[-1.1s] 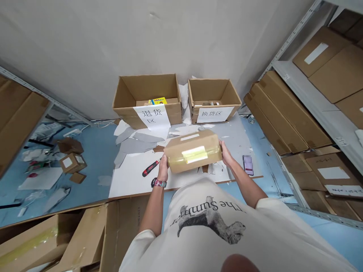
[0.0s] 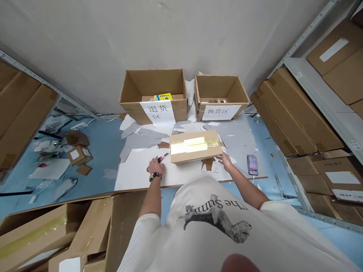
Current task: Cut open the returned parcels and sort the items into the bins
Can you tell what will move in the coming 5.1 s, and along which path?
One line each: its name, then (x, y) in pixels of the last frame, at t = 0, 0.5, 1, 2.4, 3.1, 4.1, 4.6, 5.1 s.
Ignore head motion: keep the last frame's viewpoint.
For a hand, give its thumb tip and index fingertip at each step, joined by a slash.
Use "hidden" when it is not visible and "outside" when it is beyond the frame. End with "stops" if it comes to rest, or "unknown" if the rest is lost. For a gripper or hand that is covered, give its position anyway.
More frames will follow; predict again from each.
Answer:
red and black utility knife: (158, 161) (150, 149) (196, 137) (181, 141) (187, 142) (242, 131) (225, 136) (222, 137)
left hand: (166, 161)/(162, 159) (155, 150)/(155, 152) (172, 153)/(165, 144) (178, 154)/(171, 137) (183, 153)/(176, 138) (181, 151)/(172, 136) stops
right hand: (219, 149)/(215, 151) (215, 141)/(213, 138) (194, 138)/(193, 132) (187, 139)/(179, 139) (192, 143)/(185, 143) (250, 136)/(240, 131) (231, 137)/(218, 133) (230, 137)/(218, 136)

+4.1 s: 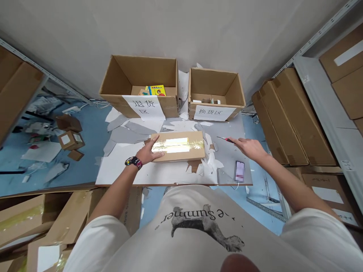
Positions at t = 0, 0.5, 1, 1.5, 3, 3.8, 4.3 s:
red and black utility knife: (230, 141) (211, 144) (209, 144) (210, 143) (226, 145) (216, 149) (212, 140)
left hand: (164, 154)/(157, 136) (164, 155)/(157, 137) (164, 155)/(157, 137) (164, 155)/(157, 136) (191, 145)/(191, 132) (194, 142)/(194, 134) (193, 140)/(195, 134)
right hand: (238, 146)/(228, 140) (217, 145)/(205, 140) (216, 146)/(204, 143) (220, 143)/(208, 141) (229, 147)/(224, 140) (219, 154)/(213, 144) (216, 147)/(210, 138)

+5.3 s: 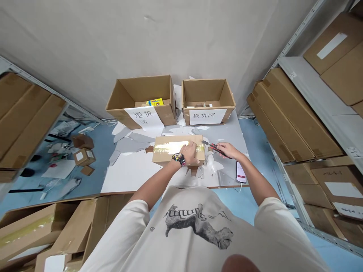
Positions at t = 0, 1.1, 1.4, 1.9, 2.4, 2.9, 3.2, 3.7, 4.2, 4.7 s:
red and black utility knife: (217, 150) (218, 149) (220, 151) (217, 148) (219, 151) (211, 140) (162, 151) (143, 150) (147, 151) (146, 153)
left hand: (199, 162)/(198, 148) (200, 166)/(199, 148) (200, 166)/(200, 148) (196, 159)/(198, 150) (195, 159)/(198, 152) (195, 150)/(192, 136) (165, 151)/(166, 147) (144, 152)/(150, 150) (149, 152)/(155, 152) (147, 156)/(152, 156)
right hand: (215, 147)/(214, 149) (212, 150)/(216, 152) (216, 152)/(220, 154) (218, 149)/(217, 150) (217, 152)/(219, 156) (210, 145)/(210, 140) (176, 156)/(175, 151) (166, 152)/(171, 150) (166, 151)/(170, 150) (168, 148)/(171, 147)

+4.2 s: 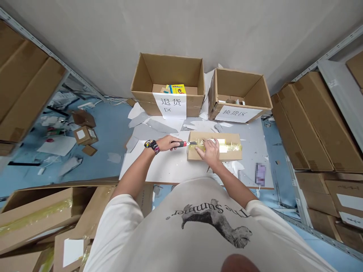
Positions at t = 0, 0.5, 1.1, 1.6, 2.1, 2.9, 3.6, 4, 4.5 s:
small taped cardboard parcel: (214, 146) (214, 145) (212, 144) (212, 144) (212, 145) (211, 144) (204, 146) (204, 164) (204, 157)
red and black utility knife: (181, 144) (181, 146) (160, 160) (178, 155) (172, 145) (156, 161) stops
left hand: (181, 144)/(184, 144) (179, 149)/(182, 149) (158, 159)/(159, 153) (177, 158)/(182, 151) (174, 150)/(179, 144) (182, 146)/(182, 142) (176, 150)/(180, 145) (177, 162)/(177, 163) (160, 160)/(156, 164)
right hand: (197, 146)/(200, 145) (200, 143)/(201, 142) (197, 146)/(196, 131) (198, 142)/(196, 135) (200, 139)/(196, 137) (237, 137)/(234, 138) (230, 153)/(223, 153) (225, 163)/(221, 165) (217, 161)/(216, 151)

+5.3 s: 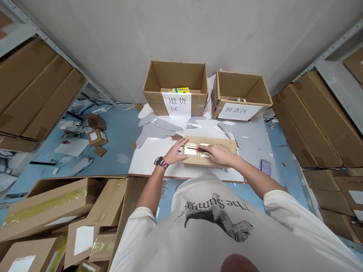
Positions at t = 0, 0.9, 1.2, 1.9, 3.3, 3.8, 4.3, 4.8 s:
red and black utility knife: (201, 150) (211, 148) (245, 151) (246, 154) (238, 146) (251, 157) (243, 154) (244, 143)
left hand: (189, 157)/(188, 139) (188, 155)/(189, 139) (188, 155)/(188, 139) (186, 154)/(186, 139) (217, 150)/(220, 138) (218, 148)/(219, 140) (218, 146)/(220, 139) (220, 150)/(221, 142)
right hand: (206, 152)/(198, 146) (217, 151)/(210, 148) (253, 155)/(243, 150) (247, 156)/(240, 151) (228, 154)/(233, 142) (248, 161)/(244, 151) (244, 158)/(237, 149) (241, 146)/(236, 139)

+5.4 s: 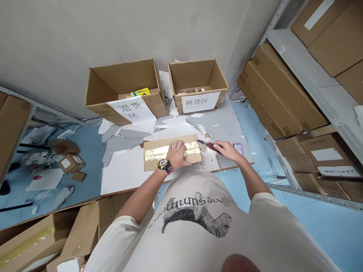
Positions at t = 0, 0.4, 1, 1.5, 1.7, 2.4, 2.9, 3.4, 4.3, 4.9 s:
red and black utility knife: (210, 146) (211, 146) (209, 146) (214, 136) (177, 147) (135, 162) (139, 161) (122, 170) (134, 153) (135, 158)
left hand: (191, 163)/(188, 149) (189, 164)/(189, 150) (189, 164)/(188, 150) (191, 155)/(187, 140) (177, 154)/(174, 142) (133, 164)/(142, 159) (138, 165)/(145, 165) (119, 166)/(132, 160) (130, 158)/(137, 151) (138, 159)/(139, 153)
right hand: (214, 145)/(211, 148) (213, 145)/(213, 149) (207, 146)/(214, 147) (215, 138)/(212, 134) (180, 157)/(178, 144) (163, 174)/(161, 158) (166, 171)/(162, 160) (166, 156)/(166, 142) (163, 151)/(162, 146) (183, 150)/(187, 142)

